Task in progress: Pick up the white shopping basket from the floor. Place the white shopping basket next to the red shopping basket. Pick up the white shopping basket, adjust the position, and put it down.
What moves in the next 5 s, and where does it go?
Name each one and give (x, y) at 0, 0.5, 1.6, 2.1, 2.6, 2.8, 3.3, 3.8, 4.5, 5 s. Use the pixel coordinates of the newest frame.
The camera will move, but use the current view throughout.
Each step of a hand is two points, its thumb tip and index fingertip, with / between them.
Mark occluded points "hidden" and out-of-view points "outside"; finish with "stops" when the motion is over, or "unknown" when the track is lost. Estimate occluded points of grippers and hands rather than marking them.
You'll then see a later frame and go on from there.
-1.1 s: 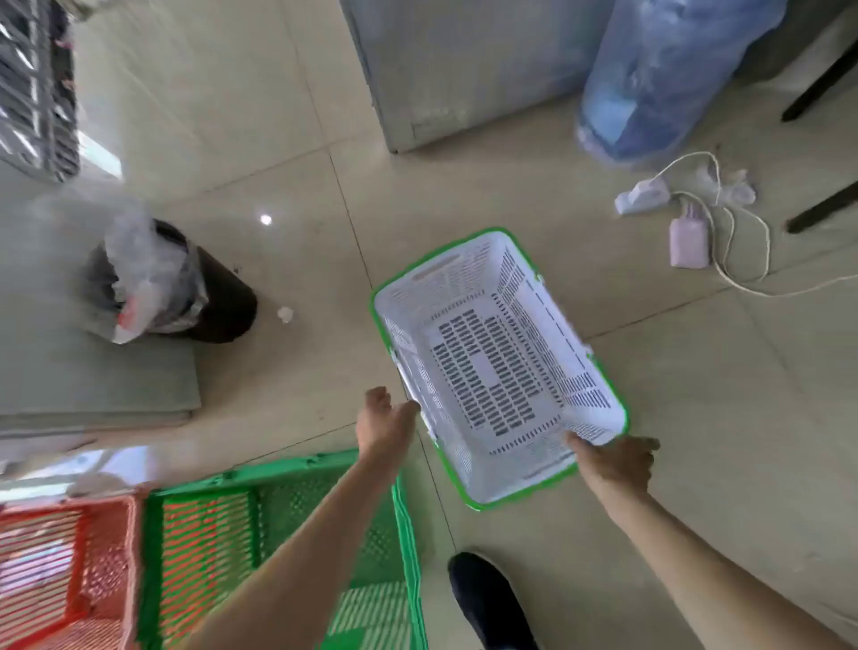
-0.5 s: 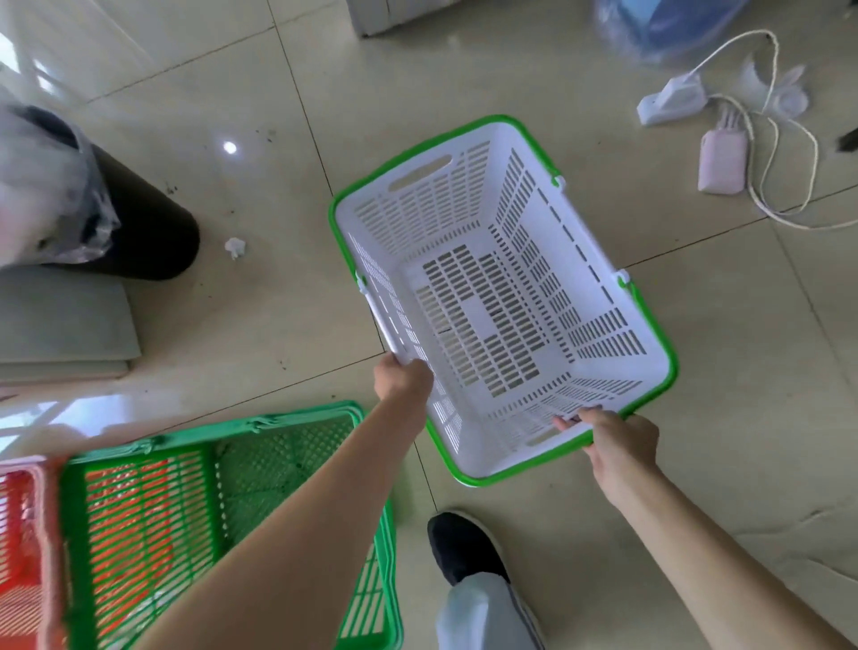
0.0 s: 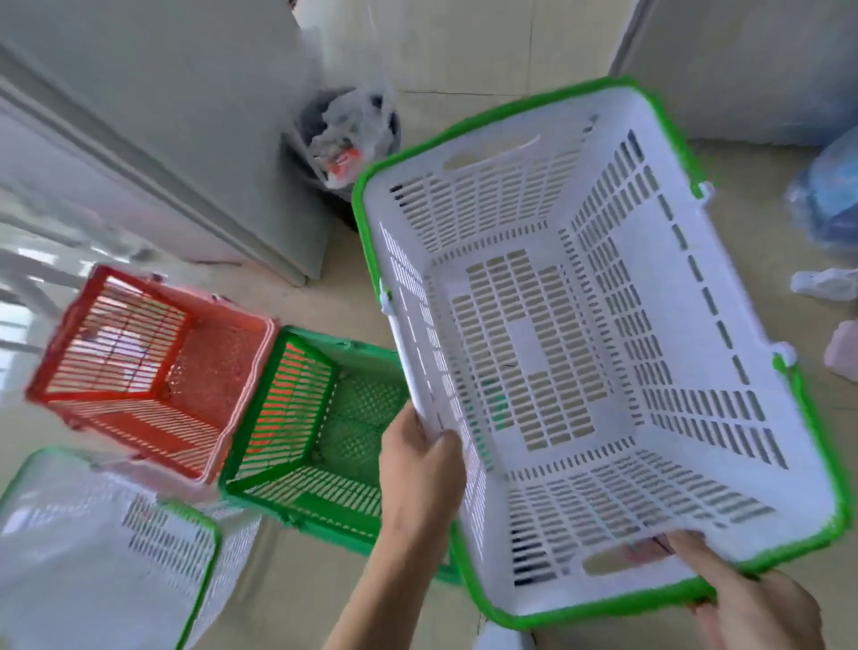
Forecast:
white shopping basket with green handles: (576, 355) (35, 567) (84, 594) outside (11, 621) (221, 534) (356, 482) (375, 466) (393, 497) (133, 382)
left hand: (452, 444)/(464, 428) outside outside outside outside outside (348, 598)/(354, 581) (373, 541)/(375, 557) (354, 617)/(354, 598) (93, 522)/(100, 502)

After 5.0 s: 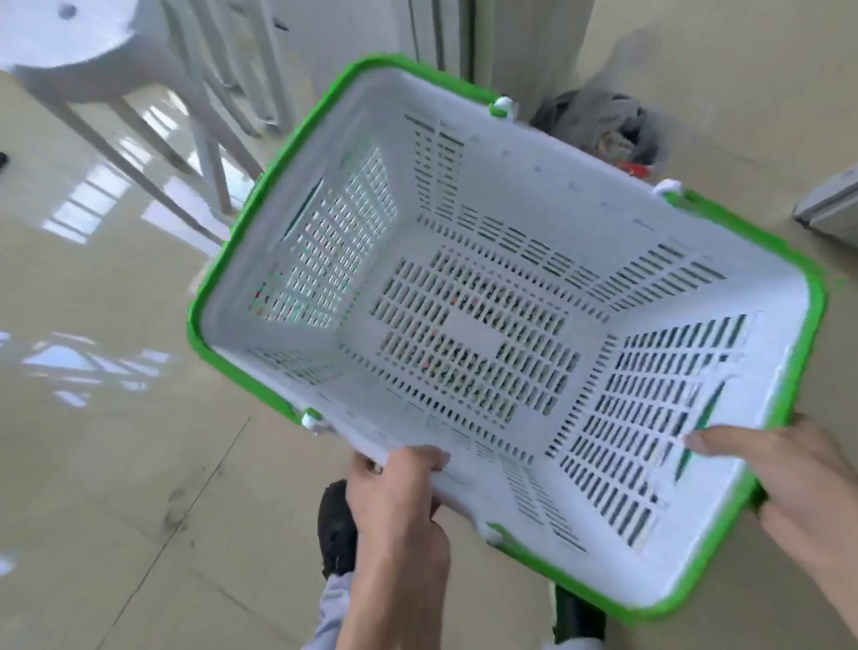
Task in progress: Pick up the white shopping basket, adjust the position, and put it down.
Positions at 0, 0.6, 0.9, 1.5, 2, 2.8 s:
white shopping basket with green handles: (489, 335) (307, 280) (287, 279) (315, 313) (327, 323) (484, 421)
green shopping basket: hidden (376, 450) (341, 432) hidden hidden hidden
left hand: (439, 458)/(408, 431) (246, 344)/(245, 340) (223, 341)/(225, 342) (258, 372)/(261, 370) (316, 406)/(299, 393) (422, 484)/(392, 497)
right hand: (679, 450)/(681, 414) (403, 328)/(424, 334) (355, 313)/(370, 290) (413, 383)/(418, 383) (373, 425)/(392, 423) (605, 524)/(603, 509)

